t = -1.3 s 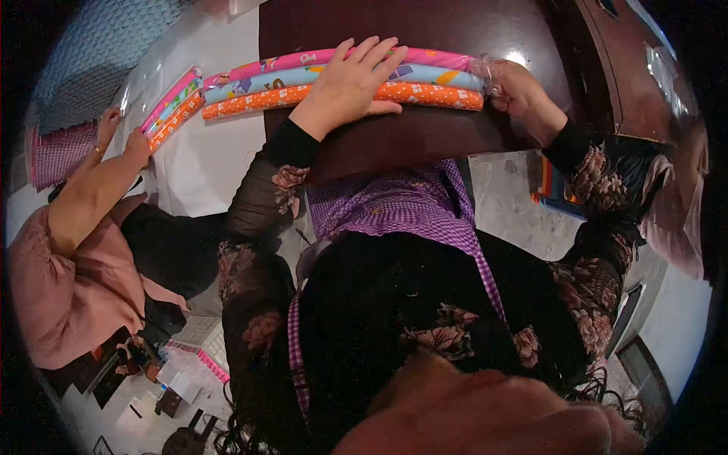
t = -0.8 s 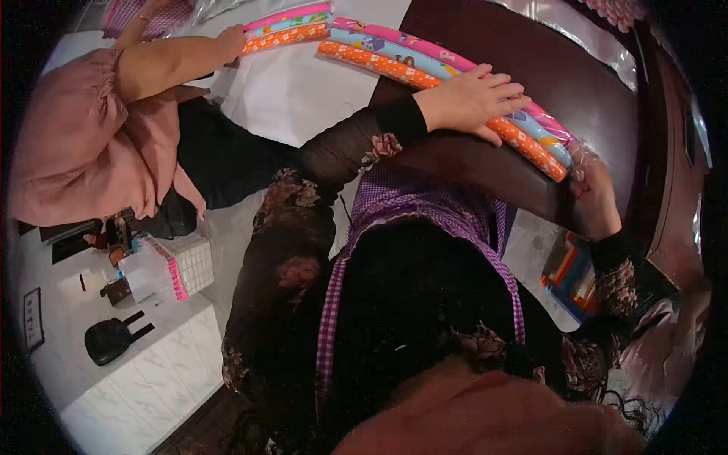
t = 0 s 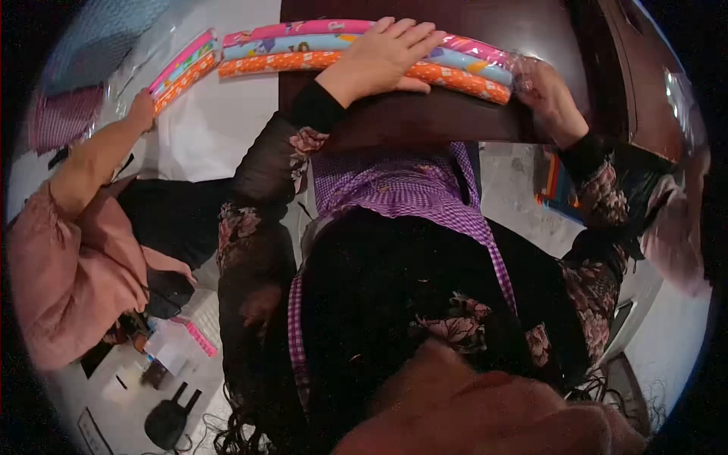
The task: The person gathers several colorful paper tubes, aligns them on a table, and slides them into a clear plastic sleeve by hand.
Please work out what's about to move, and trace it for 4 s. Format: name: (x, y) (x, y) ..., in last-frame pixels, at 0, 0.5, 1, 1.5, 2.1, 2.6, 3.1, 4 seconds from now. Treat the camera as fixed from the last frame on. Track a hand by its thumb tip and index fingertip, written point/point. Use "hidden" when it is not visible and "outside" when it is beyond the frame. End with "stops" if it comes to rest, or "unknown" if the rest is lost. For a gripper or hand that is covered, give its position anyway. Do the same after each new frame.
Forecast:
bundle of pink, blue and orange paper tubes in a clear plastic sleeve: (364, 52) (377, 51) (378, 47) (383, 47) (380, 48) (376, 50) (374, 50) (358, 44)
right hand: (525, 76)/(512, 60) (577, 82)/(567, 71) (539, 56)/(532, 33) (570, 88)/(553, 79) (536, 86)/(520, 74) (509, 67)/(502, 65) (502, 60)/(503, 68) (511, 64)/(512, 68)

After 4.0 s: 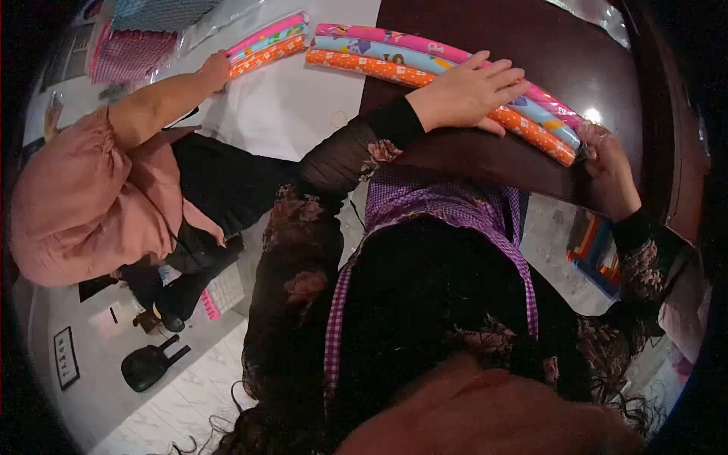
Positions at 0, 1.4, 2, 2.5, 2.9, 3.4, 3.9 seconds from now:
bundle of pink, blue and orange paper tubes in a clear plastic sleeve: (448, 69) (474, 81) (462, 76) (452, 72) (450, 71) (440, 76) (431, 76)
right hand: (582, 125)/(582, 130) (574, 143)/(572, 146) (646, 170)/(645, 157) (570, 162)/(575, 108) (588, 157)/(587, 136) (600, 154)/(595, 129) (596, 134)/(587, 106)

